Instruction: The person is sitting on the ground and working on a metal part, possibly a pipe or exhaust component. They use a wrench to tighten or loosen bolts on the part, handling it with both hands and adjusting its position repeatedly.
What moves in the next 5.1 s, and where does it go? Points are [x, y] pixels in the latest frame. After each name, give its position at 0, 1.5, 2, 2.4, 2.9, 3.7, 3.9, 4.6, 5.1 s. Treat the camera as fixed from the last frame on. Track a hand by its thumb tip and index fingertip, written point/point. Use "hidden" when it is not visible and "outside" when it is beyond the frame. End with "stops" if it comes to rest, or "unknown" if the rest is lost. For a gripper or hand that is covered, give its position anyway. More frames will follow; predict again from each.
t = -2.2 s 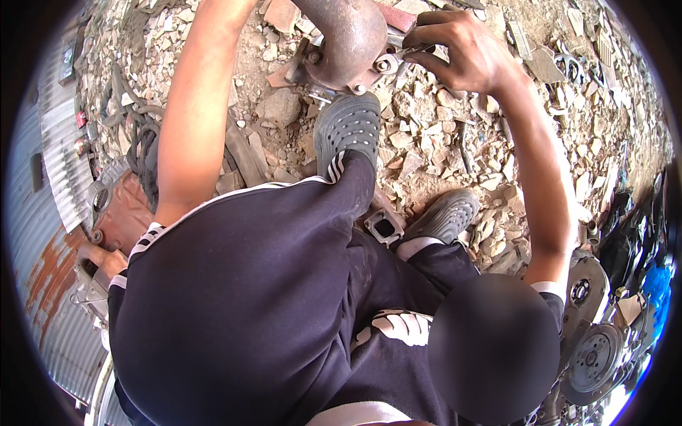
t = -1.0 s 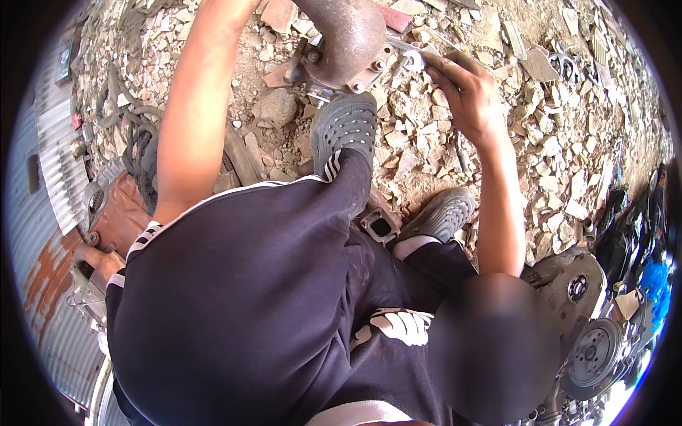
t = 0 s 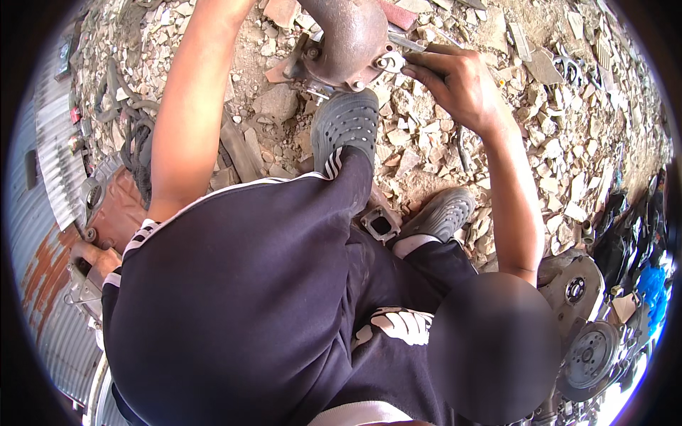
silver combination wrench: [418, 68] [416, 55] [409, 71] [380, 113] [435, 76] [411, 65] [387, 95] [436, 68] [421, 60]
right hand: [409, 71]/[409, 58] [414, 53]/[410, 43] [397, 68]/[405, 62] [390, 88]/[376, 90] [424, 76]/[424, 56] [399, 71]/[397, 57] [375, 91]/[385, 88] [424, 72]/[427, 60] [414, 63]/[404, 52]

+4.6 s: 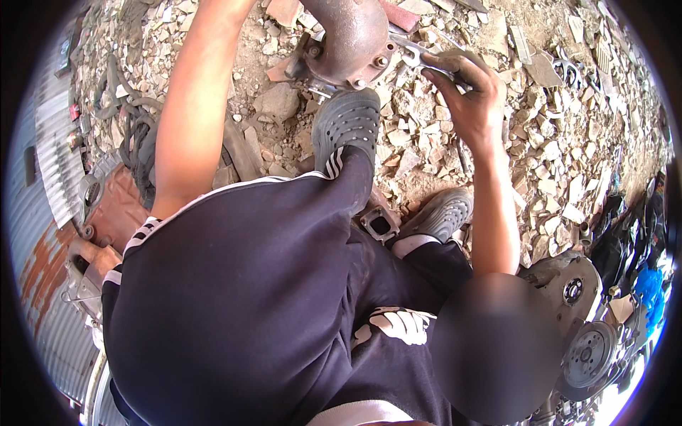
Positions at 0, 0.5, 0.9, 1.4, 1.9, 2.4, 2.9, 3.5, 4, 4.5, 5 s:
silver combination wrench: [439, 69] [424, 61] [412, 40] [409, 64] [379, 110] [431, 88] [427, 60] [412, 79] [383, 126] [431, 60] [416, 47]
right hand: [427, 73]/[431, 61] [418, 64]/[408, 53] [411, 39]/[403, 38] [403, 72]/[396, 57] [382, 84]/[378, 87] [423, 88]/[418, 67] [424, 63]/[406, 43] [402, 87]/[400, 70] [394, 102]/[362, 108] [433, 64]/[420, 47] [424, 48]/[414, 40]

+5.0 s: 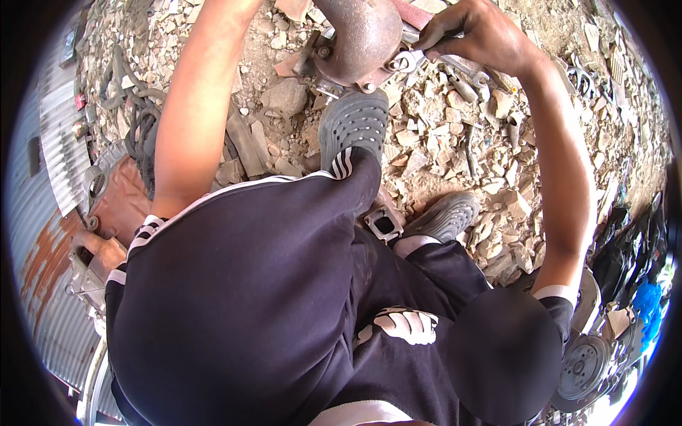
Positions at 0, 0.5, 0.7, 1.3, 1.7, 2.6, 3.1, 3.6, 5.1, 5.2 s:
silver combination wrench: [428, 50] [405, 104] [382, 122] [435, 86] [422, 64] [398, 135] [434, 71] [419, 68] stops
right hand: [437, 51]/[426, 43] [395, 96]/[406, 93] [389, 94]/[385, 96] [425, 87]/[421, 64] [424, 69]/[413, 54] [395, 122]/[398, 119] [423, 75]/[430, 66] [408, 75]/[421, 69] [416, 70]/[422, 62] [414, 71]/[421, 65]

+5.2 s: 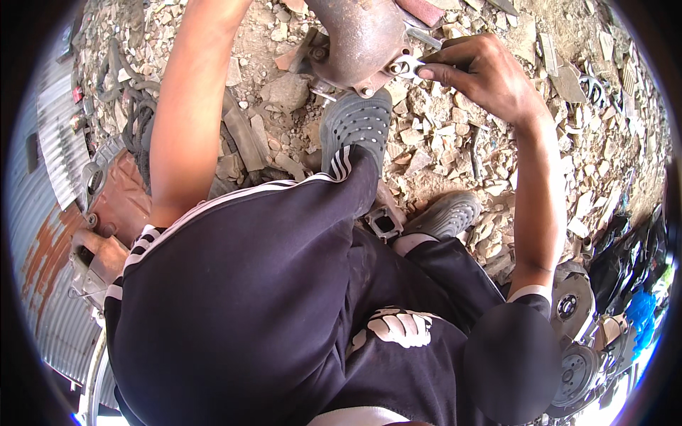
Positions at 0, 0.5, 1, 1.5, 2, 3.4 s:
silver combination wrench: [430, 68] [432, 67] [394, 125] [454, 95] [434, 71] [442, 68]
rusty curved exhaust pipe with flange: [361, 38] [369, 38] stops
right hand: [424, 71]/[431, 64] [426, 70]/[429, 60] [402, 97]/[378, 117] [447, 92]/[446, 90] [423, 73]/[430, 69] [437, 74]/[439, 65]

